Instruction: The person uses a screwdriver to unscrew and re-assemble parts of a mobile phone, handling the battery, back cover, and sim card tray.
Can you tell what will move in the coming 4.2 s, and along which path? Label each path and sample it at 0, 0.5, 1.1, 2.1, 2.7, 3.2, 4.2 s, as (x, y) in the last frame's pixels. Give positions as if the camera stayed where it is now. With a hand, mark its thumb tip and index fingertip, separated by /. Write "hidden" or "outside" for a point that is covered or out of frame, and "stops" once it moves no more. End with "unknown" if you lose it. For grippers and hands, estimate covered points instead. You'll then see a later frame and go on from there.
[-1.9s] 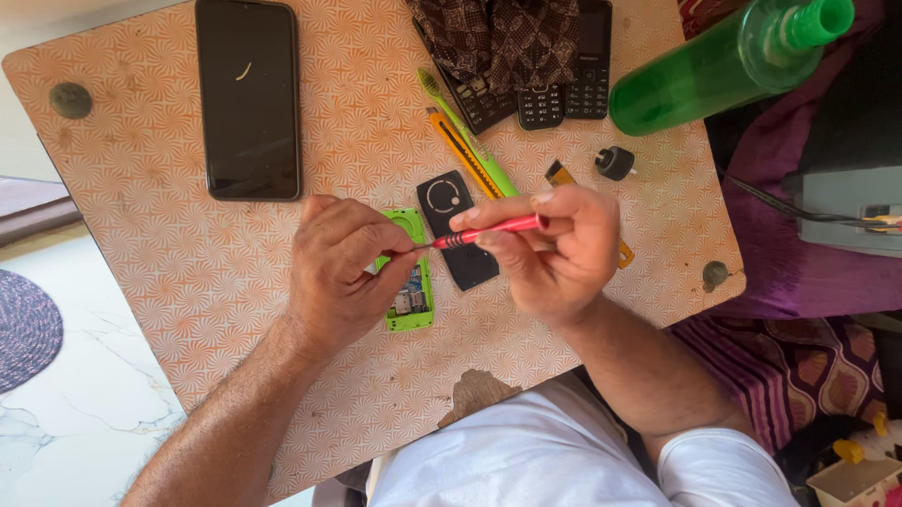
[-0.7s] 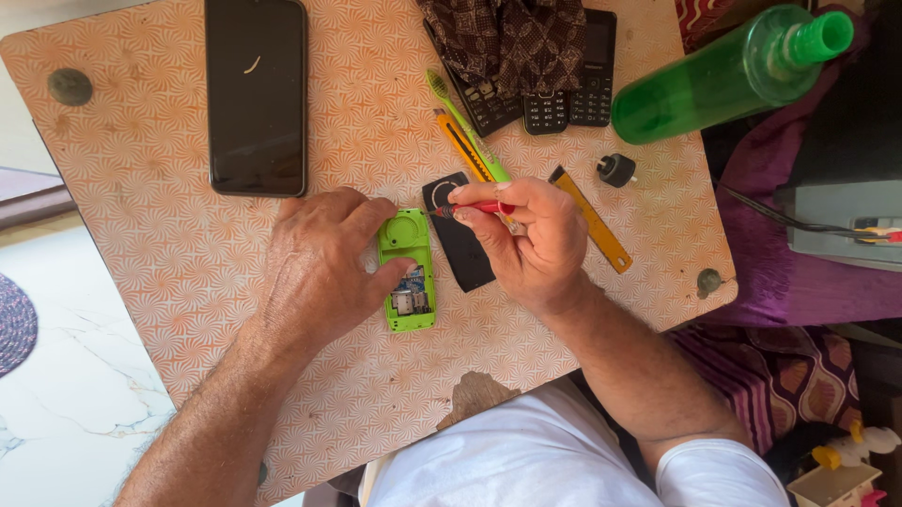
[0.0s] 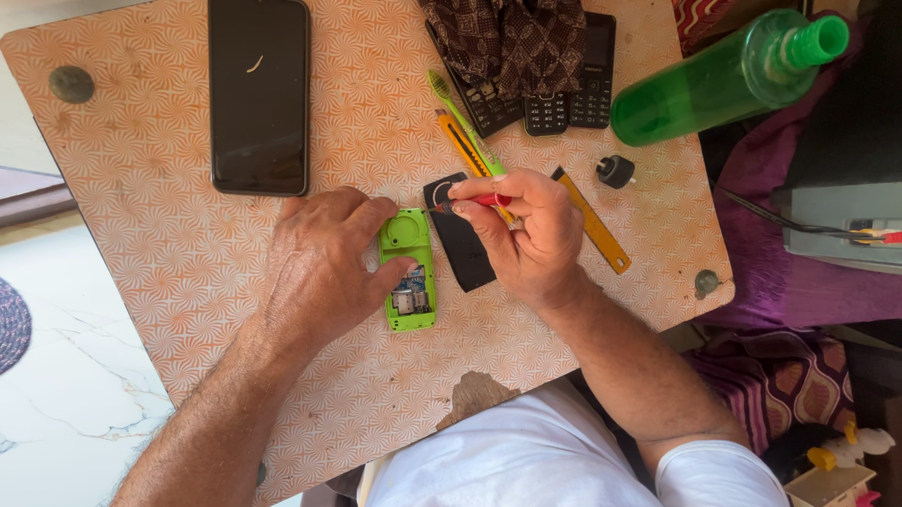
red precision screwdriver: (479, 201) (476, 202) (436, 203) (435, 199) (433, 204) (434, 204) (447, 215)
left hand: (405, 267)/(394, 215) (404, 267)/(394, 213) (410, 273)/(393, 209) (429, 279)/(393, 213) (428, 279)/(392, 211) (432, 281)/(395, 212) (416, 296)/(398, 205)
right hand: (453, 192)/(491, 160) (444, 188)/(483, 153) (432, 215)/(435, 173) (442, 202)/(431, 174) (442, 205)/(434, 182) (439, 211)/(435, 184) (446, 235)/(442, 192)

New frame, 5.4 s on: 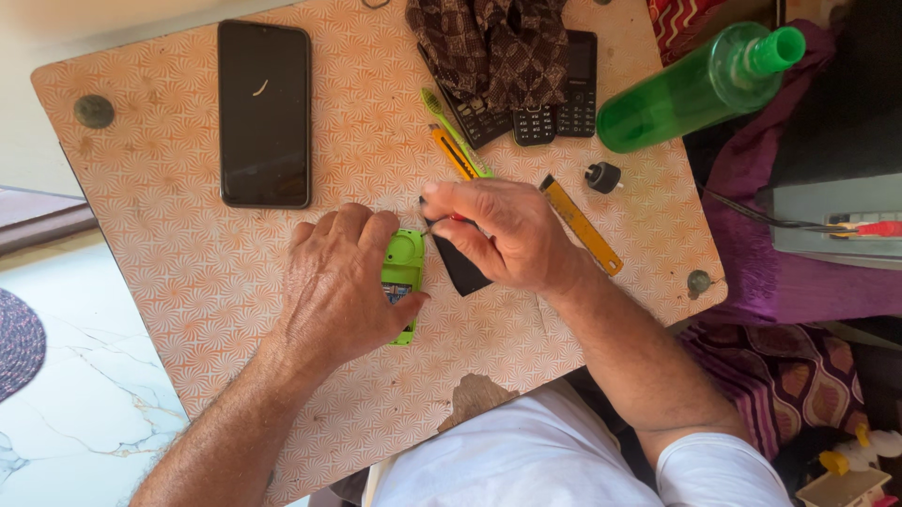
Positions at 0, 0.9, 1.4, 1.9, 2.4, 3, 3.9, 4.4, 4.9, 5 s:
red precision screwdriver: (448, 218) (434, 228) (431, 227) (430, 225) (433, 222) hidden hidden hidden (474, 194) (535, 187)
right hand: (434, 228)/(428, 191) (435, 247)/(429, 213) (432, 237)/(426, 202) (435, 222)/(422, 195) (425, 212)/(415, 169) (426, 223)/(421, 189) (417, 232)/(423, 195) (411, 242)/(404, 199) (460, 197)/(469, 146) (517, 192)/(534, 142)

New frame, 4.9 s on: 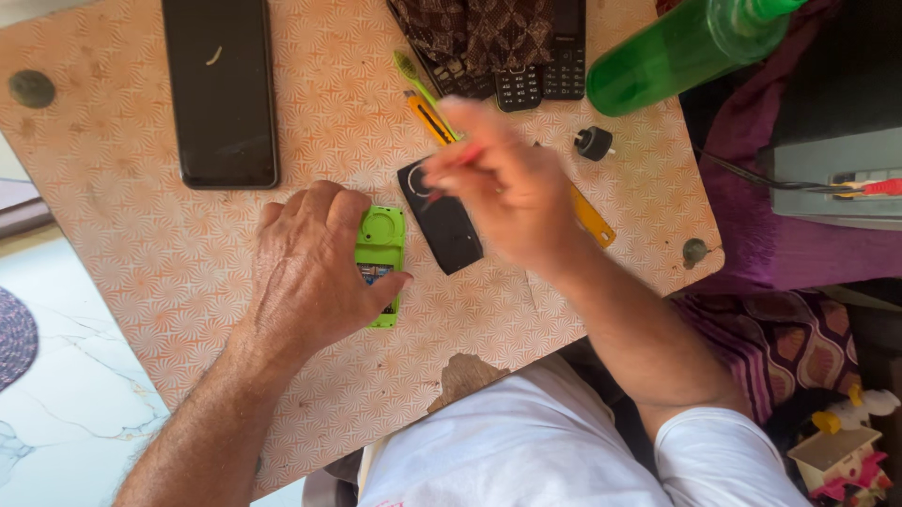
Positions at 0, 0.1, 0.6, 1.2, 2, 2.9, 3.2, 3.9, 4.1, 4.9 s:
red precision screwdriver: (459, 162) (526, 152) (492, 192) (488, 189) (464, 188) (460, 191) (458, 194) (470, 202) (471, 203) (442, 189)
left hand: (400, 284)/(367, 204) (401, 283)/(368, 204) (335, 226)/(346, 205) (373, 235)/(377, 222) (417, 266)/(406, 246) (413, 261)/(399, 258) (408, 260)/(394, 256) (409, 256)/(392, 251) (408, 256)/(391, 251) (373, 267)/(341, 250)
right hand: (445, 166)/(451, 108) (507, 158)/(523, 100) (480, 198)/(490, 154) (476, 182)/(491, 119) (444, 147)/(459, 65) (432, 154)/(458, 68) (433, 172)/(459, 98) (451, 193)/(490, 112) (457, 197)/(493, 123) (440, 200)/(457, 148)

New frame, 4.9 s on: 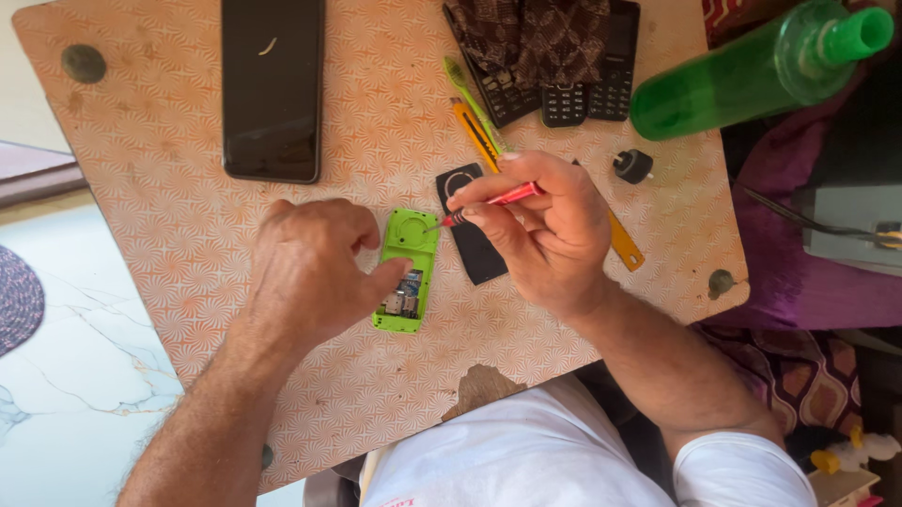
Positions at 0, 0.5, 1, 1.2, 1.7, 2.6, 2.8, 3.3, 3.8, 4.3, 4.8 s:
red precision screwdriver: (489, 203) (424, 198) (409, 196) (416, 197) (393, 200) hidden hidden hidden hidden hidden hidden
right hand: (484, 212)/(511, 164) (389, 196)/(402, 152) (375, 194)/(386, 150) (395, 203)/(407, 165) (396, 207)/(384, 159) (387, 234)/(358, 194) (377, 207)/(333, 169) (370, 218)/(333, 173) (386, 224)/(359, 176) (402, 222)/(367, 185) (386, 226)/(360, 178)

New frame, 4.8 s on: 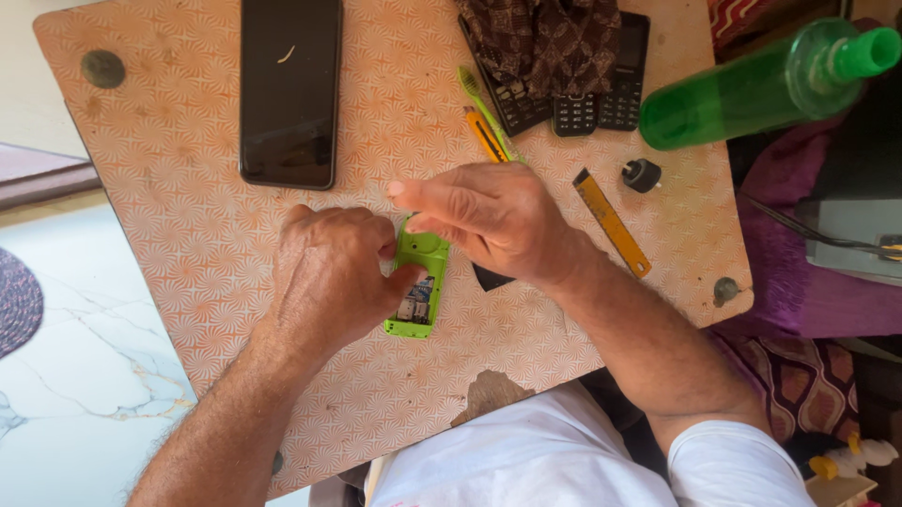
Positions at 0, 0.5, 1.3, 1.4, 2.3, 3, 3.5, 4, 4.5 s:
right hand: (410, 235)/(391, 188) (404, 218)/(377, 190) (405, 226)/(387, 181) (409, 212)/(382, 175) (398, 209)/(379, 166) (402, 210)/(382, 174) (400, 232)/(394, 181) (403, 211)/(386, 176) (409, 212)/(405, 164)

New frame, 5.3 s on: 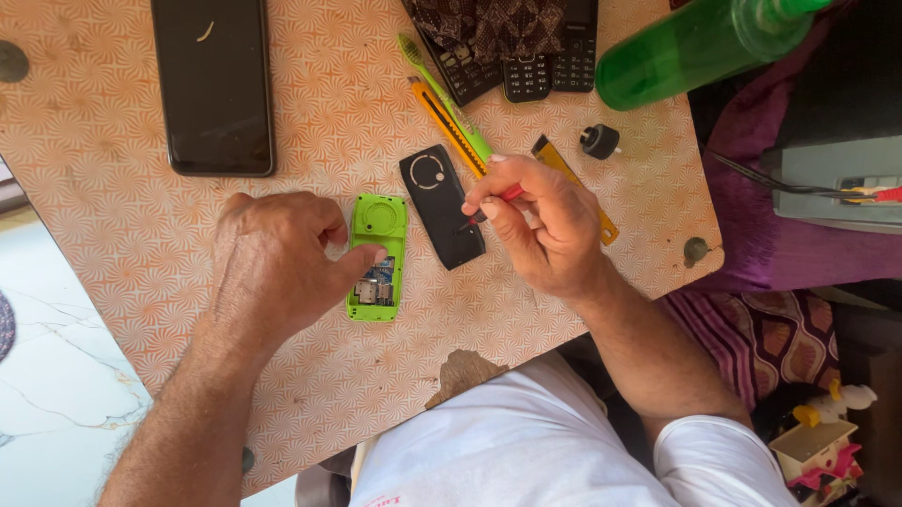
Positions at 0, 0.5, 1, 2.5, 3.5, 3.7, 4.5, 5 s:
red precision screwdriver: (496, 201) (489, 199) (485, 207) (487, 195) (475, 203) (470, 206) (500, 210) (489, 214)
green phone body: (376, 258) (378, 259) (385, 234) (395, 253) stops
left hand: (372, 261)/(333, 253) (363, 257)/(337, 244) (420, 255)/(408, 235) (421, 256)/(420, 230) (411, 256)/(409, 238) (410, 256)/(405, 247) (409, 254)/(395, 245) (410, 253)/(398, 247)
right hand: (491, 202)/(500, 164) (476, 200)/(479, 163) (471, 207)/(476, 171) (488, 194)/(513, 147) (471, 206)/(495, 154) (462, 207)/(482, 155) (503, 218)/(545, 161) (491, 220)/(532, 165)

